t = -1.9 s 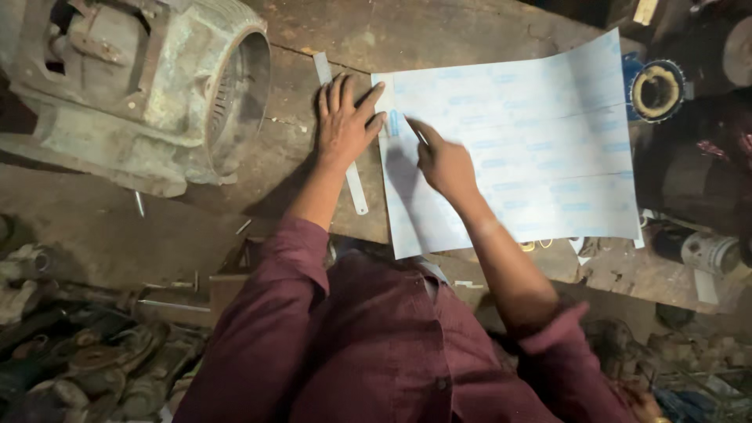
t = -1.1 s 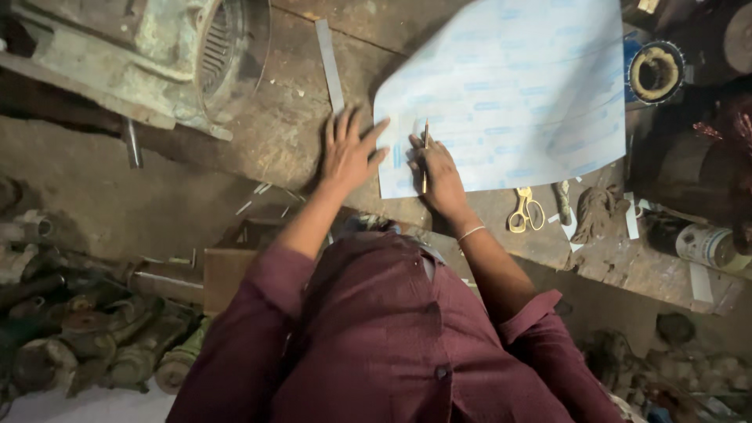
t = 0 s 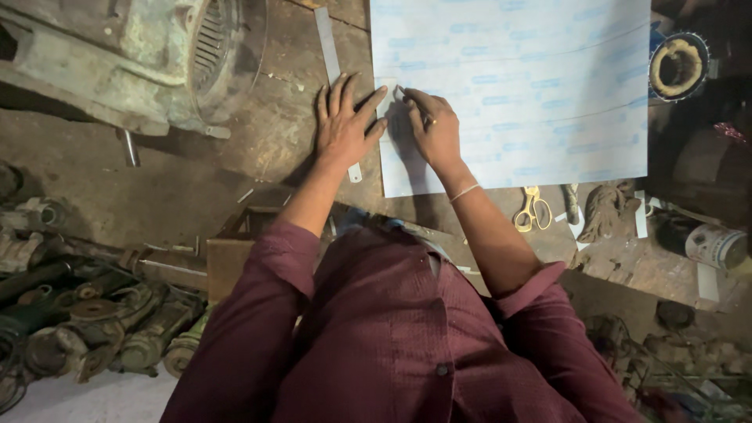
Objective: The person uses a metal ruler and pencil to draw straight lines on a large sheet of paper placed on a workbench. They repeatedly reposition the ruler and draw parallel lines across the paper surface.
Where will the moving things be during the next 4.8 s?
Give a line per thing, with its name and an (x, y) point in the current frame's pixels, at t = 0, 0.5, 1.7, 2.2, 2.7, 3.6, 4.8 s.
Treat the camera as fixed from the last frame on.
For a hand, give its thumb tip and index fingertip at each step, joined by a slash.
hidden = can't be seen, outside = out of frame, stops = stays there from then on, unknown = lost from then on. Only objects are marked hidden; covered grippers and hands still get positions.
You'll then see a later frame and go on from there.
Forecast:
metal ruler: (338, 95) (338, 95) (338, 95) (338, 95) (338, 95) (330, 87) (385, 103)
pencil: (417, 107) (431, 174) (426, 214) (421, 213) (423, 224) (440, 177) (436, 181)
small paper template strip: (387, 109) (382, 119) (391, 220) (391, 217) (394, 220) (481, 167) (487, 167)
left hand: (385, 124)/(386, 87) (381, 132)/(380, 99) (391, 221)/(389, 191) (388, 218)/(387, 188) (387, 221)/(390, 189) (356, 176)/(332, 156) (390, 131)/(400, 100)
right hand: (411, 106)/(409, 92) (426, 176)/(424, 164) (419, 213)/(417, 198) (416, 212)/(414, 199) (411, 219)/(406, 206) (419, 195)/(429, 175) (421, 199)/(428, 174)

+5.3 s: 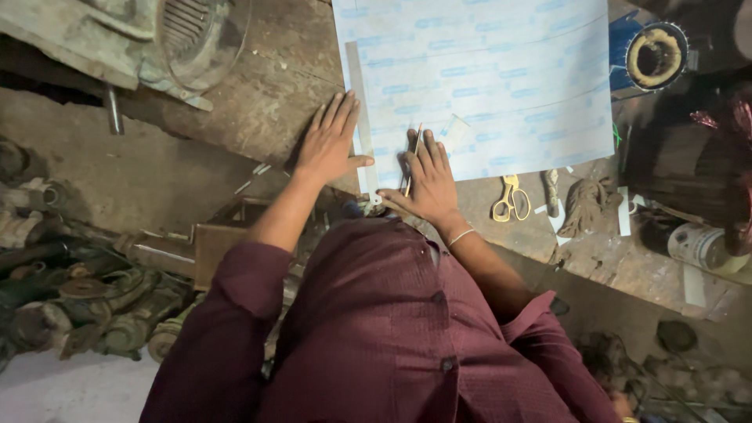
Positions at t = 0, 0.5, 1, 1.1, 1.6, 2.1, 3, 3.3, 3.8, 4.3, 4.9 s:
pencil: (414, 160) (414, 151) (416, 147) (416, 146) (415, 152) (417, 153) (519, 171) (534, 168) (440, 176) (398, 191) (393, 142)
small paper template strip: (456, 136) (456, 136) (456, 136) (456, 136) (456, 136) (447, 134) (540, 162) (549, 151) hidden hidden hidden
left hand: (372, 164)/(357, 102) (372, 165)/(356, 93) (370, 167)/(357, 88) (369, 167)/(357, 89) (369, 166)/(357, 89) (370, 166)/(360, 90) (369, 167)/(358, 89) (369, 168)/(358, 90) (368, 167)/(358, 90) (366, 167)/(354, 90) (362, 163)/(351, 83)
right hand: (382, 193)/(406, 154) (380, 192)/(406, 152) (380, 190)/(406, 149) (380, 190)/(407, 148) (382, 190)/(408, 146) (386, 186)/(410, 144) (480, 187)/(515, 159) (519, 170)/(521, 159) (438, 181)/(432, 169) (394, 197)/(393, 187) (385, 138)/(381, 129)

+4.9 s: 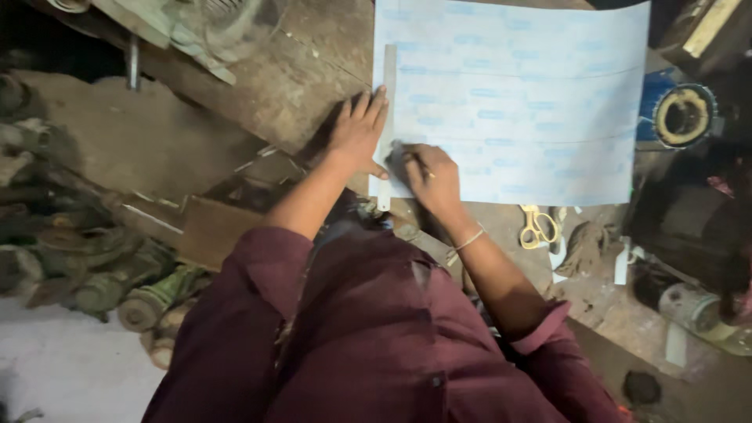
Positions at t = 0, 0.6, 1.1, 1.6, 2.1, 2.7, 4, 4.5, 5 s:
metal ruler: (387, 127) (401, 60) (396, 58) (395, 56) (394, 54) (385, 48) (426, 86) stops
pencil: (417, 162) (407, 148) (404, 148) (403, 148) (414, 142) (400, 64) hidden hidden (597, 222)
small paper template strip: hidden hidden hidden hidden hidden hidden (528, 299) (624, 337) outside
left hand: (382, 176)/(384, 98) (382, 124)/(384, 39) (380, 124)/(382, 40) (381, 125)/(382, 39) (380, 123)/(381, 39) (380, 127)/(379, 50) (444, 171)/(457, 121) (465, 213)/(488, 169) (453, 194)/(475, 177)
right hand: (409, 157)/(407, 148) (391, 158)/(397, 137) (392, 156)/(394, 137) (394, 160)/(394, 137) (405, 138)/(401, 122) (397, 64)/(398, 46) (495, 289)/(482, 293) (555, 266)/(556, 265) (571, 213)/(597, 220)

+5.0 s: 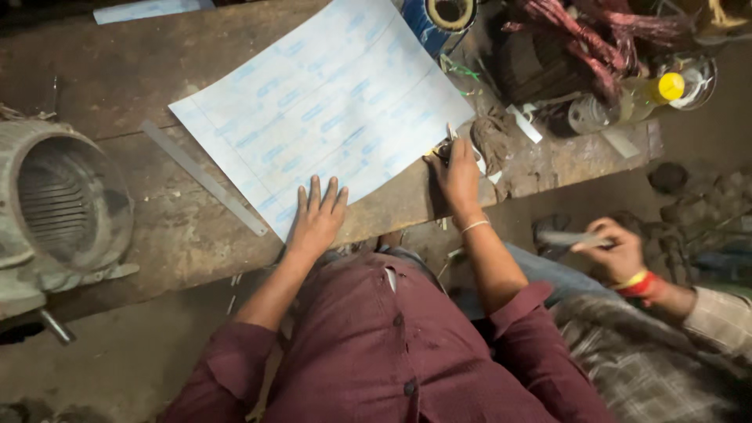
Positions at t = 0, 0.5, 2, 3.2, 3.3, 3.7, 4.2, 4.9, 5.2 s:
large white paper sheet with blue print: (323, 115) (315, 120) (368, 112) (373, 104) stops
pencil: (451, 147) hidden (494, 99) (394, 230) (392, 229) (359, 219) (356, 195) (357, 177) (345, 170)
small paper template strip: (573, 240) (573, 240) (276, 295) (280, 315) (279, 310) (277, 297) (260, 285) (144, 173) (133, 148)
left hand: (339, 212)/(342, 187) (348, 209)/(339, 187) (320, 222)/(317, 198) (334, 242)/(326, 220) (334, 241)/(326, 220) (333, 239)/(326, 217) (329, 237)/(320, 215) (275, 163)/(267, 141) (275, 160)/(266, 138)
right hand: (430, 155)/(450, 146) (448, 235)/(455, 209) (484, 108)/(498, 101) (375, 225)/(377, 218) (372, 226)/(371, 218) (347, 220)/(346, 212) (340, 195)/(339, 190) (337, 179)/(334, 175) (329, 172)/(326, 166)

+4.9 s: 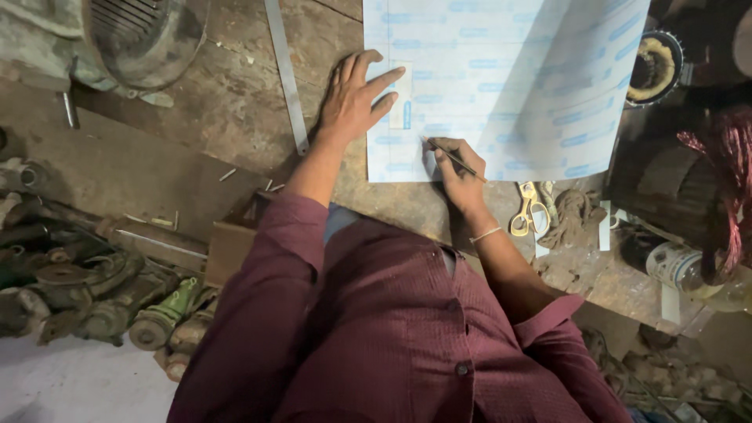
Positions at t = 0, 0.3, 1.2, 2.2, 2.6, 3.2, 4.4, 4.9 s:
metal ruler: (287, 73) (287, 73) (287, 73) (287, 73) (287, 73) (287, 73) (391, 63) (392, 54)
pencil: (457, 160) (453, 147) (429, 99) (435, 102) outside (411, 41) (410, 166) (413, 164)
small paper template strip: (401, 99) (401, 99) (395, 98) (393, 21) (392, 26) (413, 12) (453, 118) (453, 118)
left hand: (392, 96)/(400, 70) (393, 92)/(401, 66) (387, 88)/(393, 59) outside outside outside (397, 73)/(393, 14) (395, 66)/(387, 2)
right hand: (438, 149)/(438, 143) (437, 139)/(437, 131) (420, 85)/(417, 78) (420, 92)/(422, 85) outside (410, 34)/(402, 9) (405, 164)/(401, 150) (407, 162)/(403, 147)

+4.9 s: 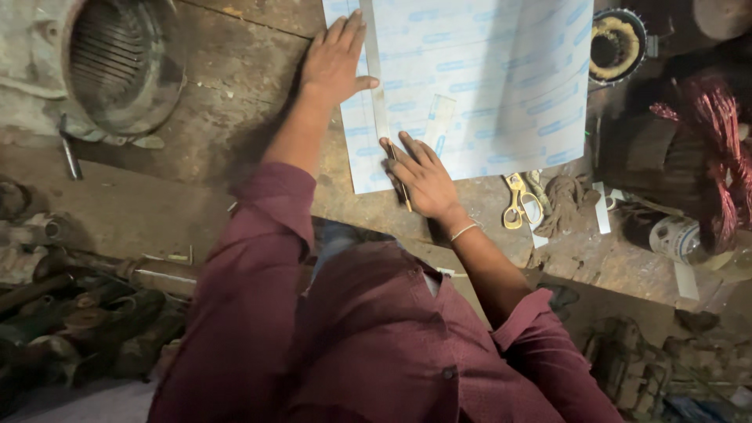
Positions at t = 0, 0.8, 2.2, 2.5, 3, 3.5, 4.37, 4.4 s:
metal ruler: (375, 68) (376, 67) (375, 65) (376, 70) (385, 109) (389, 135) stops
pencil: (399, 177) (401, 175) (391, 80) (388, 13) (435, 216) (425, 221) (424, 211) (424, 211)
left hand: (375, 83)/(359, 24) (375, 101)/(361, 20) (376, 103)/(361, 22) (378, 107)/(364, 35) (385, 151)/(374, 76) (390, 180)/(379, 105) stops
right hand: (393, 177)/(388, 162) (395, 174)/(389, 161) (386, 82)/(384, 65) (378, 12)/(377, 2) (424, 205)/(424, 188) (403, 222)/(419, 200) (396, 221)/(420, 193) (396, 221)/(420, 193)

